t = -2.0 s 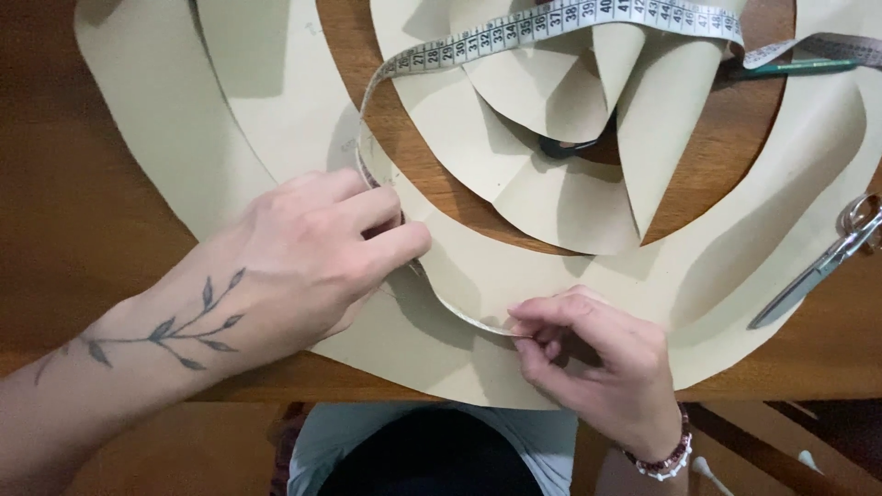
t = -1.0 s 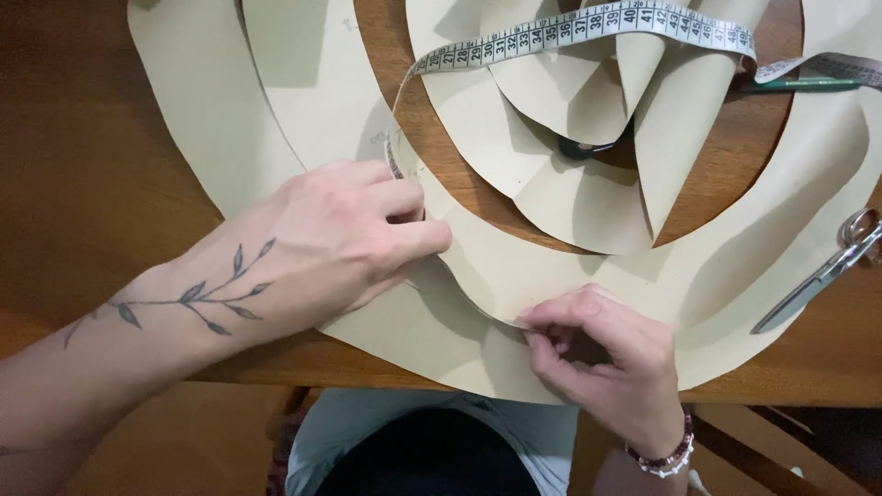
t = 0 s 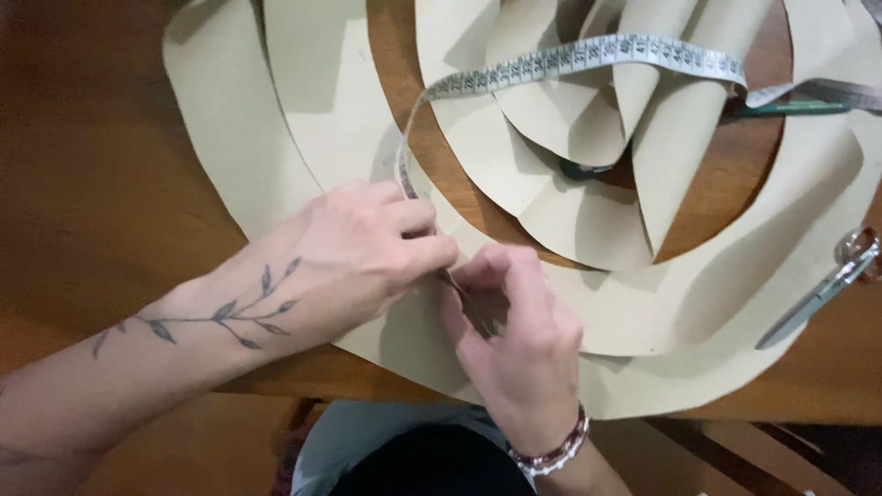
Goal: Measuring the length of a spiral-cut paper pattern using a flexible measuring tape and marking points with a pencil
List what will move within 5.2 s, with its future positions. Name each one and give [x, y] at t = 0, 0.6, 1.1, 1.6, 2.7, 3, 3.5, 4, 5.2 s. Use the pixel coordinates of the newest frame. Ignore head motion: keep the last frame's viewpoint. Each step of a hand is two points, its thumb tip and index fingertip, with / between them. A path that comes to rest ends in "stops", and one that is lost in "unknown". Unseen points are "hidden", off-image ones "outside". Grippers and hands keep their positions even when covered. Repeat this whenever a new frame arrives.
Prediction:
white measuring tape: [623, 48] [632, 38] [619, 77] [611, 77] [621, 55] [621, 54] [619, 53] [618, 55] [624, 45]
left hand: [403, 247]/[411, 268] [391, 157]/[415, 156] [408, 120]/[425, 119] [419, 130]/[432, 112] [419, 108]/[420, 123] [421, 118]/[419, 125] [422, 120]/[418, 125] [427, 134]/[419, 131] [425, 294]/[449, 216]
right hand: [444, 278]/[470, 277] [464, 255]/[476, 306] [440, 354]/[426, 343] [432, 353]/[416, 343] [476, 276]/[469, 299] [488, 262]/[462, 289] [479, 277]/[452, 286] [490, 266]/[447, 277] [475, 277]/[461, 277]

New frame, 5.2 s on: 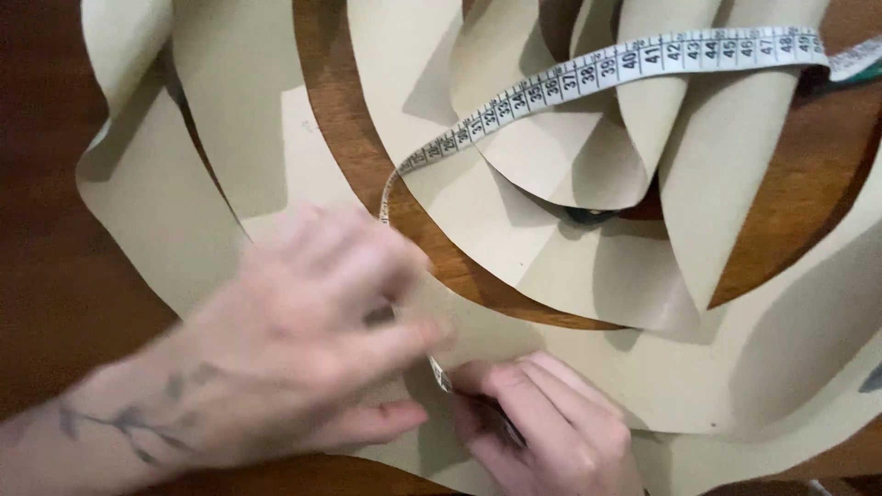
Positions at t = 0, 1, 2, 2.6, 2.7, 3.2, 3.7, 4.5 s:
white measuring tape: [630, 59] [527, 123] [509, 127] [543, 124] [566, 122] [590, 186] [636, 217] [760, 188]
left hand: [422, 398]/[432, 317] [456, 350]/[451, 366] [457, 354]/[450, 367] [456, 361]/[449, 371] [453, 364]/[447, 376] [448, 378]/[448, 371] [449, 373]/[449, 368] [448, 365]/[451, 364]
right hand: [474, 377]/[457, 382] [596, 420]/[598, 414] [594, 416]/[594, 410] [595, 422]/[598, 419] [600, 425]/[601, 423] [610, 443]/[612, 436] [610, 453]/[620, 459] [634, 469]/[638, 455]

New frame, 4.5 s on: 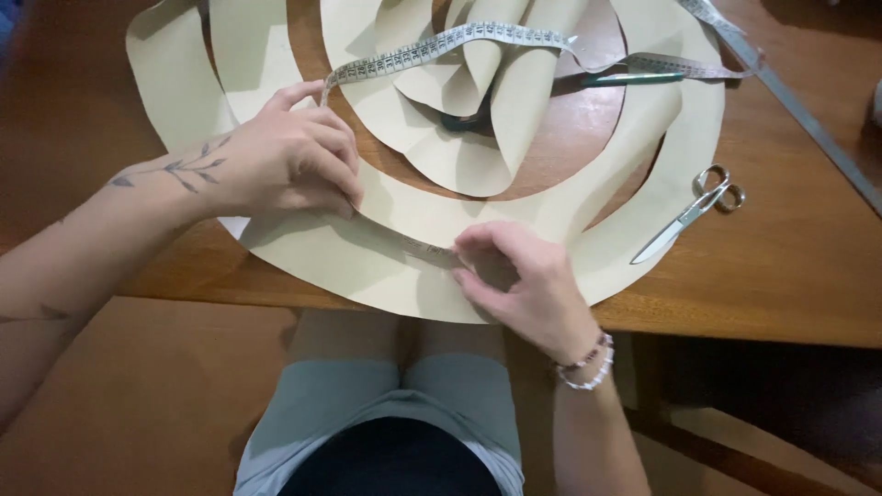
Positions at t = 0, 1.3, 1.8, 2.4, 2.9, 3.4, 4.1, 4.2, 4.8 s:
white measuring tape: [482, 30] [463, 42] stops
green pencil: [631, 80] outside [412, 92] [407, 102] [408, 112] [411, 123] [418, 138] stops
left hand: [349, 212]/[351, 213] [335, 208]/[328, 216] [404, 240]/[324, 219] [407, 243]/[322, 196] [409, 241]/[320, 184] [409, 238]/[324, 200] [405, 238]/[327, 218] stops
right hand: [465, 270]/[465, 250] outside [379, 110]/[387, 101] [366, 113]/[371, 106] [367, 129]/[371, 125] [373, 147]/[379, 143] [381, 158]/[384, 156] [376, 149]/[383, 148] [380, 161]/[383, 157]

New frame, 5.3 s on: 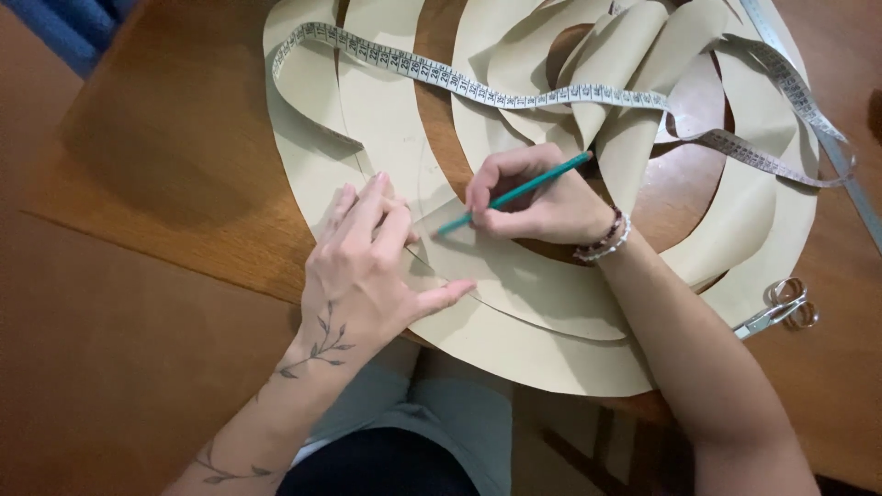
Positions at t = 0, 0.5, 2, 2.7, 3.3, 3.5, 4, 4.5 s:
green pencil: [514, 194] [539, 217] [566, 233] [570, 230] [564, 230] [563, 231] [567, 231] [571, 224]
left hand: [471, 290]/[405, 244] [470, 292]/[405, 246] [443, 263]/[404, 255] [441, 252]/[411, 249] [488, 344]/[479, 294] [490, 350]/[490, 301] [489, 354]/[497, 302] [510, 437]/[489, 426]
right hand: [470, 220]/[481, 217] [494, 240]/[509, 236] [536, 272]/[539, 270] [540, 269]/[545, 266] [538, 273]/[535, 272] [539, 275]/[538, 274] [540, 275]/[543, 272] outside

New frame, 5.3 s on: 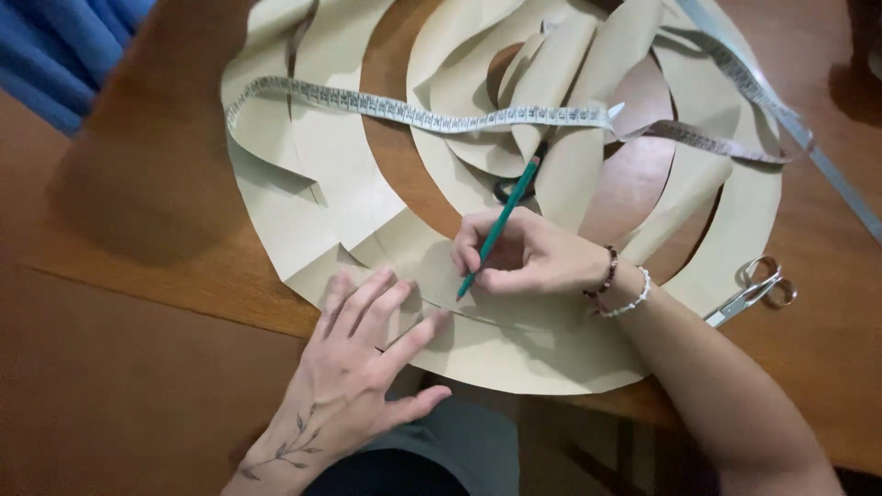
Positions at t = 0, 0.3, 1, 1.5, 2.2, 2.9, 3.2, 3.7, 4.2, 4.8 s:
green pencil: [500, 223] [507, 248] [499, 241] [480, 228] [475, 228] [452, 207] [450, 210] [444, 206] [436, 193] [437, 183]
left hand: [452, 389]/[440, 315] [447, 388]/[442, 315] [421, 397]/[440, 313] [416, 411]/[439, 313] [406, 412]/[441, 314] [402, 411]/[441, 314] [403, 414]/[442, 312] [402, 412]/[441, 314] [401, 416]/[441, 316] [407, 417]/[444, 317]
right hand: [476, 279]/[480, 274] [482, 294]/[481, 295] [463, 287]/[466, 287] [442, 269]/[446, 272] [436, 268]/[442, 273] [412, 241]/[414, 239] [413, 244]/[414, 247] [404, 233]/[405, 236] [397, 214]/[396, 213] [393, 192]/[396, 192]

